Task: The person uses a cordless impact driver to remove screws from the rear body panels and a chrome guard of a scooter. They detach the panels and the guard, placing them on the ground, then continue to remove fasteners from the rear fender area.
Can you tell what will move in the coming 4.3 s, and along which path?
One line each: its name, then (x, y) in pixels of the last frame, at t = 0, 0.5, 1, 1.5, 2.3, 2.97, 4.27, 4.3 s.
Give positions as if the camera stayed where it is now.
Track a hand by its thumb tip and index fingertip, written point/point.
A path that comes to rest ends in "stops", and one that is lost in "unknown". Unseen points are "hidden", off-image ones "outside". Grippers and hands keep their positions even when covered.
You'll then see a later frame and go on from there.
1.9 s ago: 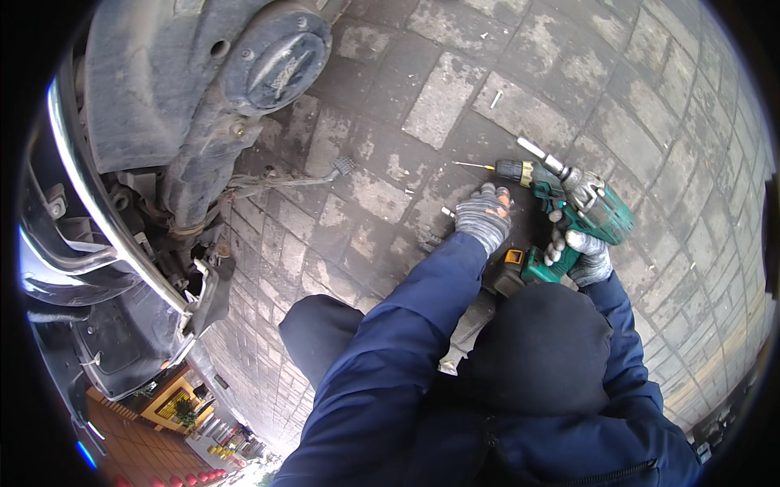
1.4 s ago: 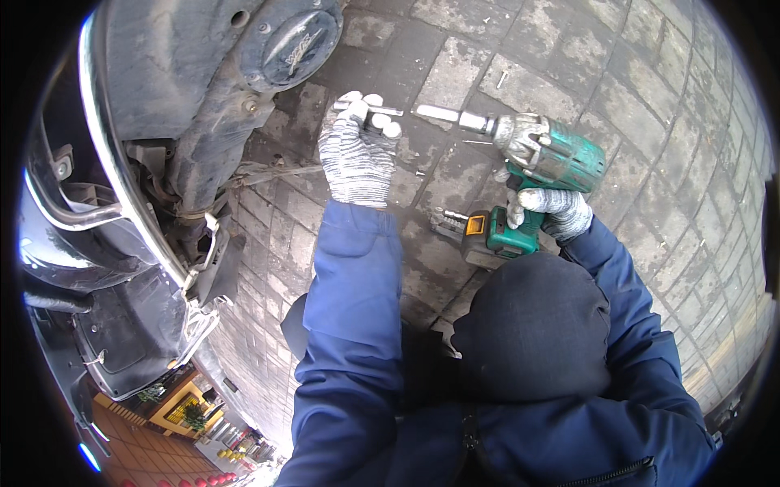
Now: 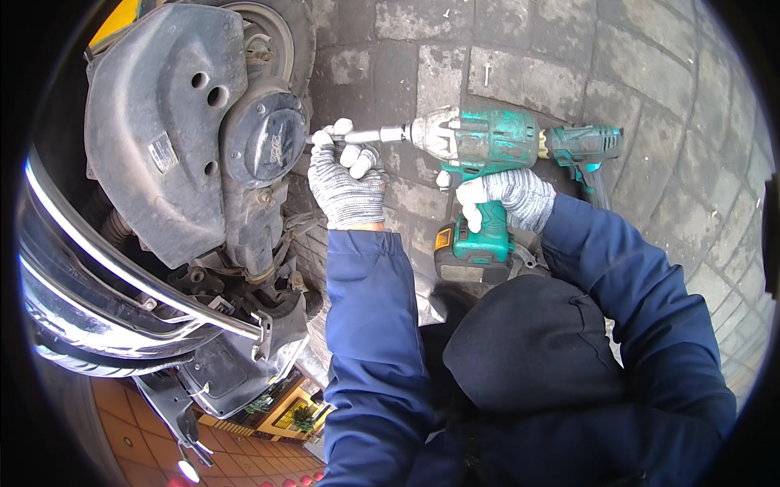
teal cordless impact driver: (483, 141) (476, 141) (435, 122) (400, 122) (412, 134) (422, 123) (362, 106) (362, 109)
slim metal socket bit: (329, 138) (329, 117) (312, 93) (303, 91) (304, 95) (263, 113) hidden hidden
left hand: (316, 132)/(325, 129) (325, 109)/(336, 109) (321, 92)/(336, 83) (313, 92)/(319, 79) (314, 94)/(323, 79) (216, 170)/(215, 158) (229, 165)/(225, 149) (230, 165)/(225, 149)
right hand: (465, 193)/(449, 189) (449, 187)/(441, 180) (407, 163)/(402, 152) (384, 158)/(381, 147) (390, 169)/(388, 150) (392, 181)/(394, 175) (351, 152)/(339, 137) (349, 153)/(338, 138)

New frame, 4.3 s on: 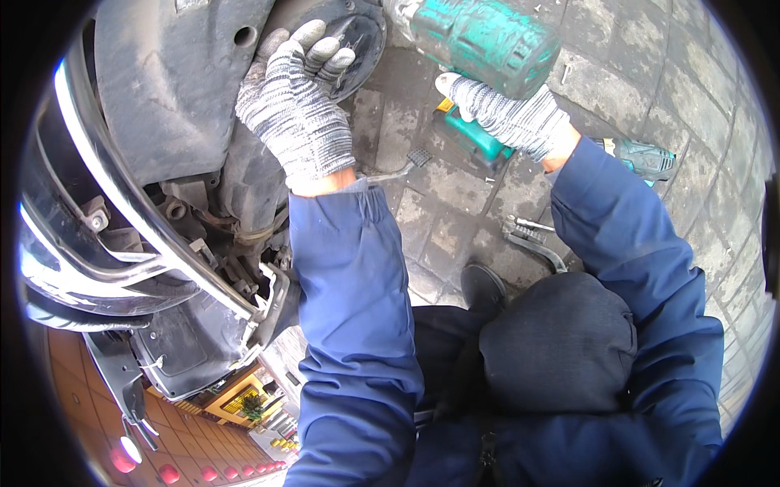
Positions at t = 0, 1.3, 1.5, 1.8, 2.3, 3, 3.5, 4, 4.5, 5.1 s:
teal cordless impact driver: (480, 43) (400, 114) (374, 111) (363, 129) (450, 136) (569, 78) (585, 90) (588, 104) (623, 60) (504, 149)
slim metal socket bit: hidden (275, 81) (274, 89) (274, 99) (324, 100) (406, 7) (451, 14) (440, 31) (218, 90) hidden
left hand: (288, 48)/(286, 33) (250, 104)/(256, 93) (260, 104)/(266, 91) (248, 98)/(264, 95) (303, 82)/(320, 69) (284, 63)/(304, 70) (278, 65)/(276, 73) (302, 63)/(322, 62) (233, 71)/(237, 67) (393, 65)/(378, 32)
right hand: (447, 86)/(435, 67) (398, 174)/(380, 142) (379, 165)/(361, 135) (373, 178)/(360, 158) (456, 176)/(440, 150) (544, 147)/(540, 125) (558, 133)/(555, 85) (569, 175)/(561, 139) (577, 205)/(528, 91) (521, 230)/(483, 165)

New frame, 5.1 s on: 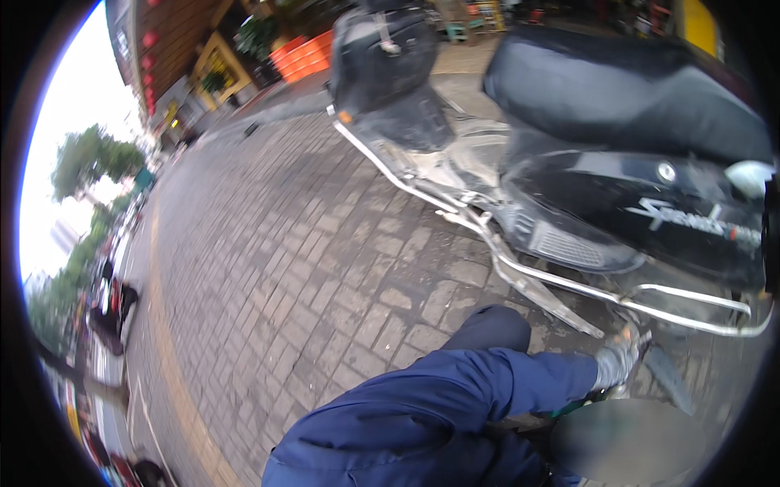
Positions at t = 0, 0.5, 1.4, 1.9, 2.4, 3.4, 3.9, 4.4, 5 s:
teal cordless impact driver: (604, 381) (584, 363) (553, 331) (554, 331) (554, 329) (552, 334) (549, 341) (552, 341) (543, 358)
slim metal socket bit: hidden hidden hidden (495, 259) (493, 258) (492, 263) (499, 270) (510, 275) (496, 281)
left hand: (622, 340)/(633, 337) (587, 315)/(584, 291) (503, 257)/(505, 253) (498, 257)/(503, 260) (495, 258)/(498, 260) (497, 263)/(501, 265) (511, 271)/(512, 274) (522, 278)/(522, 281) (508, 285)/(513, 295)
right hand: (596, 392)/(597, 375) (564, 368)/(556, 365) (530, 345)/(528, 336) (529, 341)/(530, 330) (528, 342)/(529, 330) (526, 344)/(530, 331) (524, 347)/(529, 334) (526, 346)/(528, 339) (516, 366)/(525, 346)

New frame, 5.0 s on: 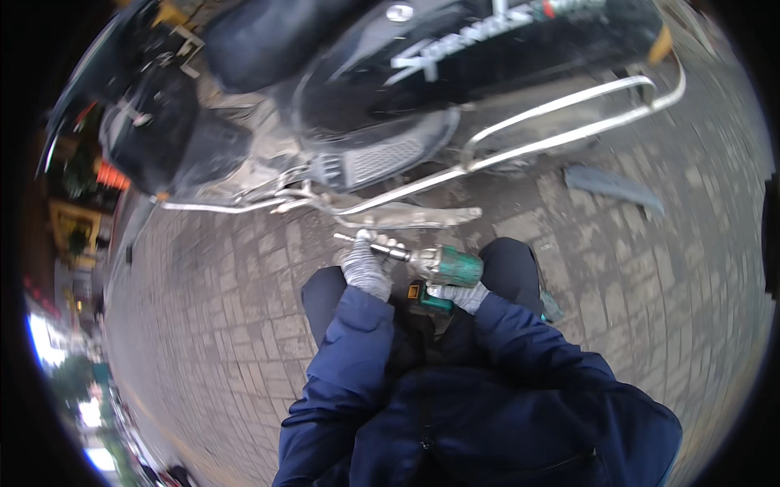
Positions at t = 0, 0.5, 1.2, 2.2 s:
teal cordless impact driver: (448, 268) (487, 277) (506, 248) (487, 218)
slim metal socket bit: (347, 237) hidden hidden (507, 170)
left hand: (360, 232)/(371, 238) (429, 225)/(438, 235) (467, 150)/(476, 160) (469, 140)/(472, 145)
right hand: (430, 291)/(426, 267) (493, 262)/(475, 264) (522, 238)/(507, 228) (492, 221)/(504, 205)

